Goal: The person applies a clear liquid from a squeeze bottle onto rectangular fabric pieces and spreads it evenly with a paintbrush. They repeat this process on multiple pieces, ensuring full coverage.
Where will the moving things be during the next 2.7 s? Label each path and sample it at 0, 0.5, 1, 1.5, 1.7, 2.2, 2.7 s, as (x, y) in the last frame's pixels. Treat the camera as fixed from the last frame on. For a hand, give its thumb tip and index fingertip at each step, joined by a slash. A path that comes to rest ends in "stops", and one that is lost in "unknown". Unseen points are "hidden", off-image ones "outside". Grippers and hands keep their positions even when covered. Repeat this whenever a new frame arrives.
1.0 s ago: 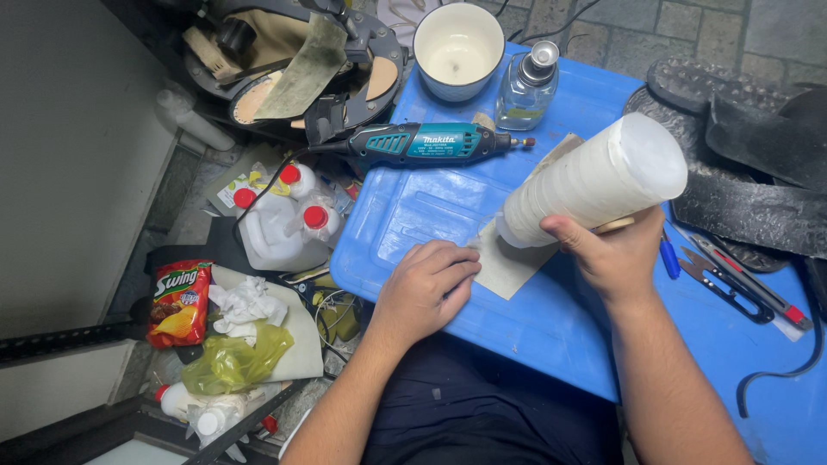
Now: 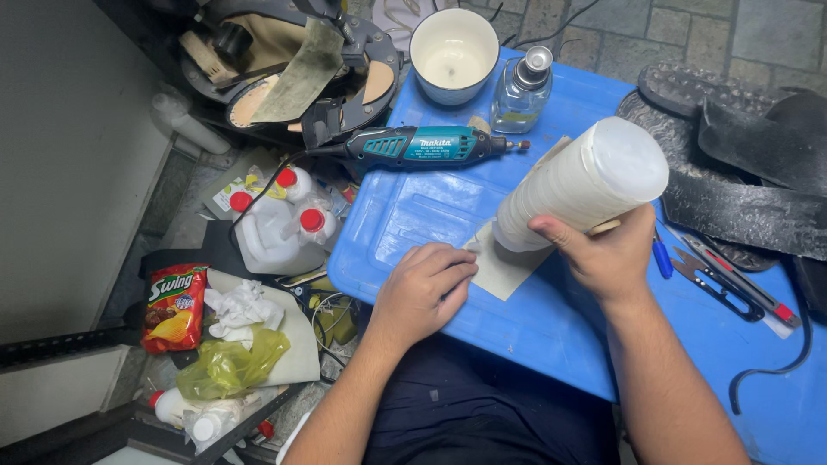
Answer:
white squeeze bottle: (583, 183) (577, 181) (626, 154) (624, 187) (652, 180) (651, 194) (667, 198)
right hand: (530, 223)/(561, 177) (528, 210)/(562, 173) (572, 174)/(610, 161) (580, 209)/(603, 195) (604, 200)/(629, 190) (609, 211)/(633, 195) (615, 210)/(646, 206)

